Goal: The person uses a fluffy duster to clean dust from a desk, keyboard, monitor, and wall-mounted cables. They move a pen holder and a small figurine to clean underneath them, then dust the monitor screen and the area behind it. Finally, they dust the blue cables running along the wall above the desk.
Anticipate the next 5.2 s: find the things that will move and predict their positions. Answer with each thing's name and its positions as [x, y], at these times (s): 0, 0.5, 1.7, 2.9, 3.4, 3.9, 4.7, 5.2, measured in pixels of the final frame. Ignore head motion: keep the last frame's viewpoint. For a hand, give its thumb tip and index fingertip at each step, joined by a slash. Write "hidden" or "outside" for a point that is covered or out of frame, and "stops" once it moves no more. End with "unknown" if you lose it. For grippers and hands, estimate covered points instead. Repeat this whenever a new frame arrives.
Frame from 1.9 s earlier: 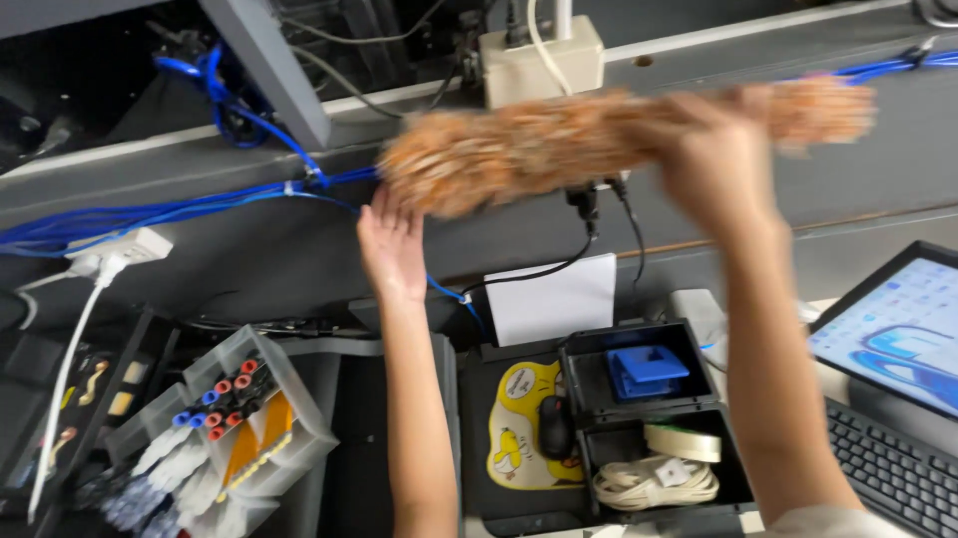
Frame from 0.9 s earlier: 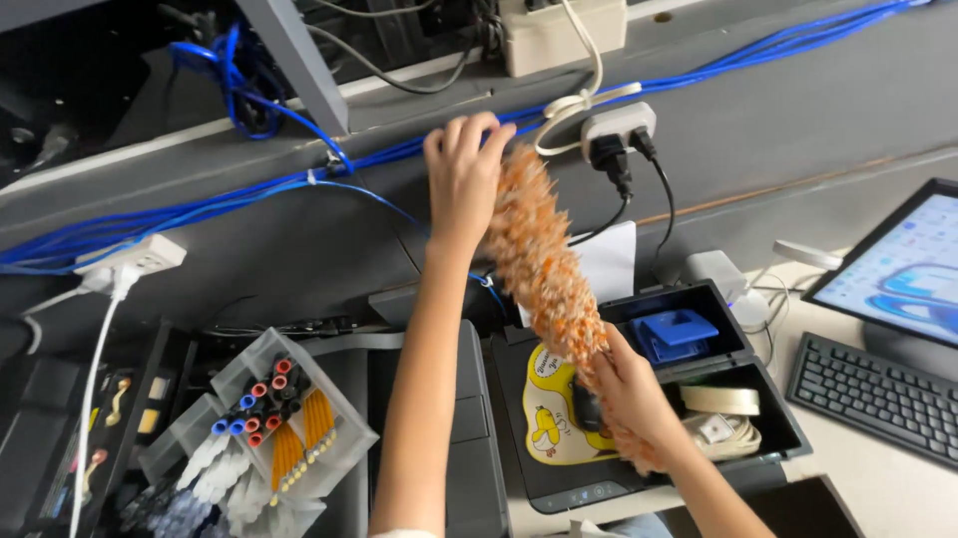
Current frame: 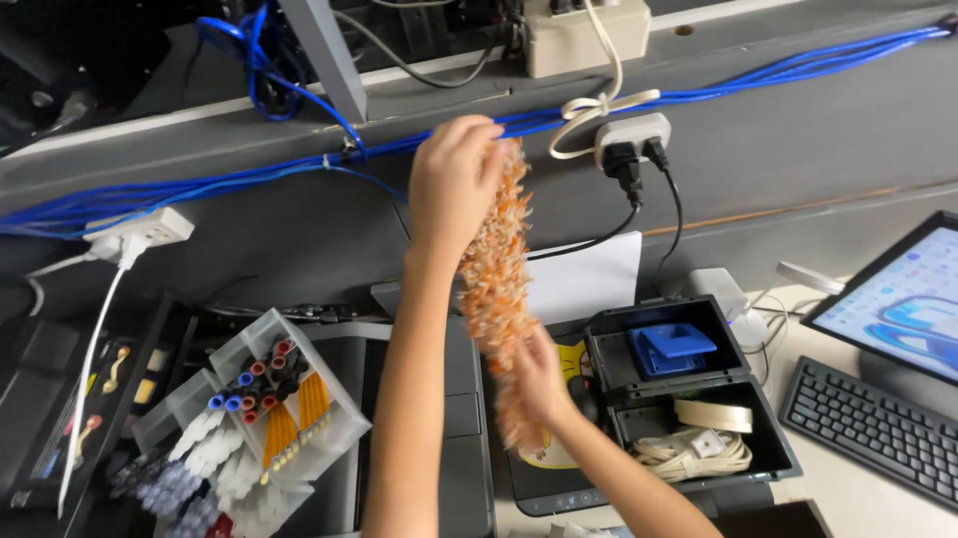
orange and white fluffy duster: [497, 296] [519, 303] [573, 110] [445, 96] [470, 133] [473, 160] [402, 145] [153, 172]
left hand: [498, 145]/[490, 129] [411, 181]/[419, 164] [333, 204]/[357, 178] [320, 184]/[328, 181] [323, 181]/[322, 175] [303, 208]/[314, 183] [148, 250]/[179, 220] [44, 217]/[119, 204]
right hand: [511, 333]/[503, 314] [532, 360]/[533, 331] [617, 100]/[584, 98] [519, 114]/[489, 73] [512, 131]/[480, 101] [494, 169]/[463, 145] [405, 145]/[380, 145] [178, 172]/[161, 163]

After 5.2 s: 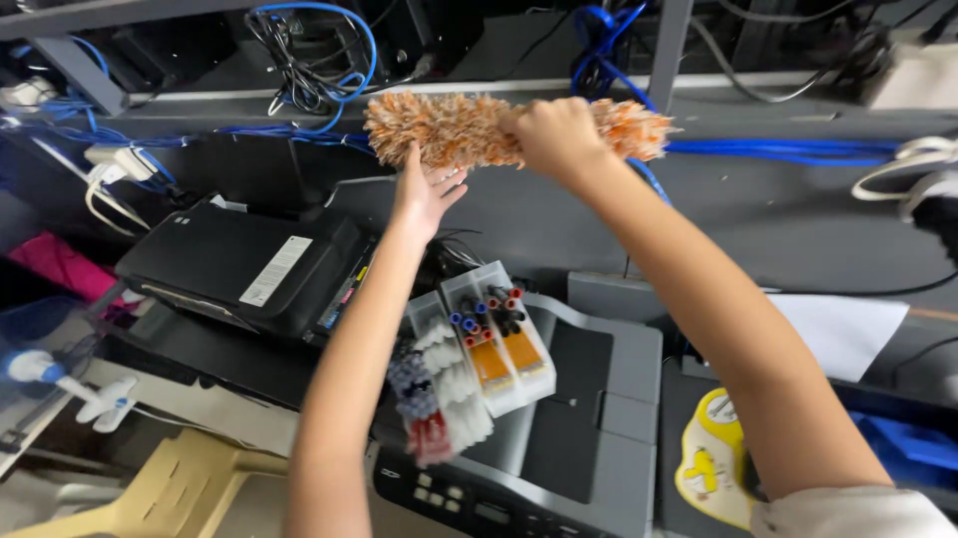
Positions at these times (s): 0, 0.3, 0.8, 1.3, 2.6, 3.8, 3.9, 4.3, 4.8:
orange and white fluffy duster: [513, 131] [628, 123] [541, 118] [727, 238] [562, 175] [646, 169] [653, 174] [630, 178] [594, 112]
left hand: [407, 147]/[437, 154] [340, 139]/[372, 148] [354, 116]/[368, 122] [505, 147]/[514, 125] [455, 140]/[468, 124] [425, 130]/[426, 114] [428, 131]/[425, 114] [427, 128]/[425, 112] [422, 132]/[419, 125]
right hand: [531, 136]/[519, 126] [608, 124]/[593, 115] [551, 124]/[540, 113] [738, 257]/[727, 216] [588, 191]/[570, 161] [663, 191]/[646, 159] [683, 201]/[661, 166] [652, 198]/[635, 172] [595, 121]/[579, 97]

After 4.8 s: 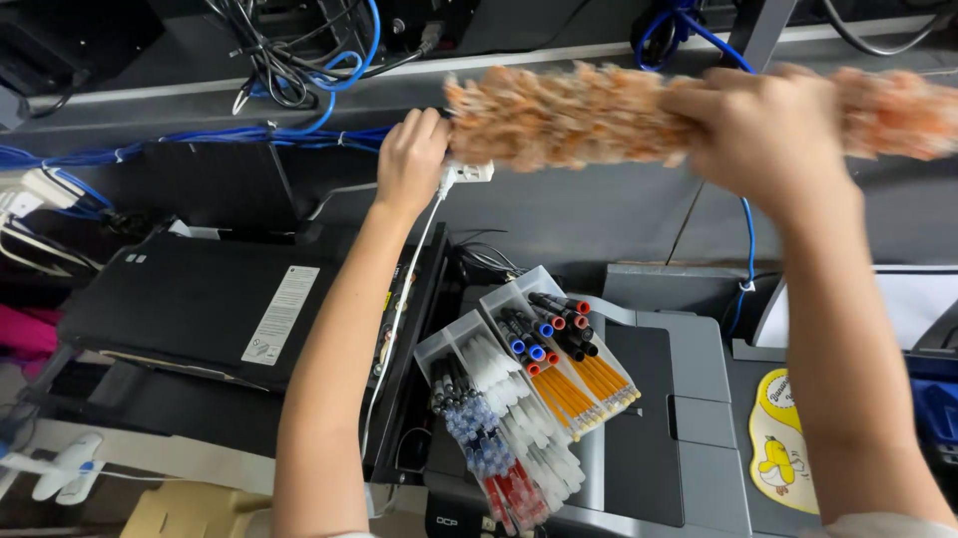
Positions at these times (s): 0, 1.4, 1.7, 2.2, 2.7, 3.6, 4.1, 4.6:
orange and white fluffy duster: [696, 117] [715, 106] [571, 132] [556, 120] [751, 45] [512, 133] [639, 154] [721, 252]
left hand: [442, 148]/[440, 141] [463, 148]/[471, 138] [455, 158]/[455, 141] [402, 145]/[426, 131] [430, 149]/[425, 146] [326, 164]/[374, 144] [388, 171]/[405, 158] [491, 292]/[504, 279]
right hand: [695, 127]/[675, 101] [743, 114]/[718, 91] [606, 136]/[579, 117] [577, 124]/[551, 111] [833, 71]/[798, 39] [528, 137]/[510, 119] [684, 160]/[658, 143] [754, 284]/[737, 250]

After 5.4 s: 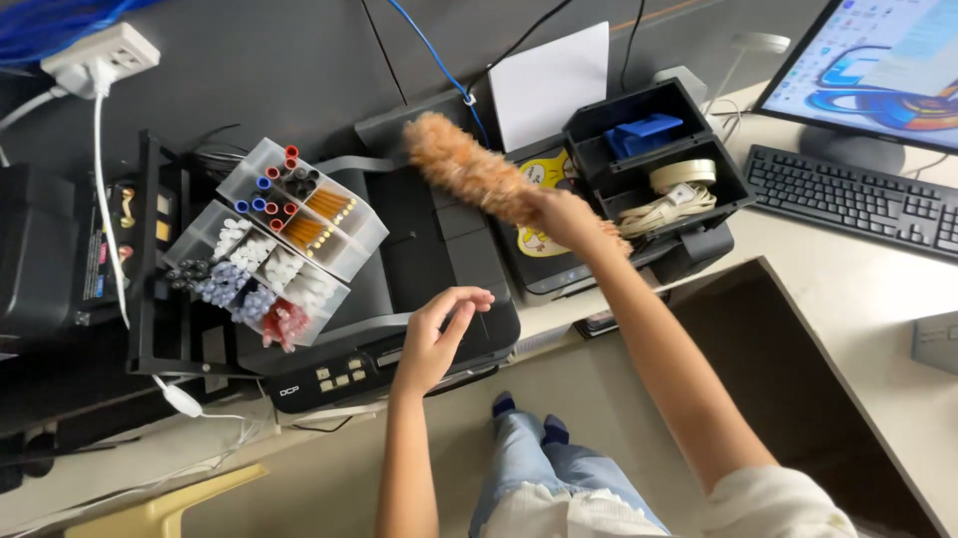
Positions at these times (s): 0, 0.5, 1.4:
orange and white fluffy duster: [513, 191] [647, 380] [857, 420]
left hand: [474, 307]/[484, 303] [544, 345]/[557, 356] [734, 318]/[742, 325]
right hand: [532, 223]/[527, 207] [692, 405]/[673, 374] [866, 471]/[871, 436]

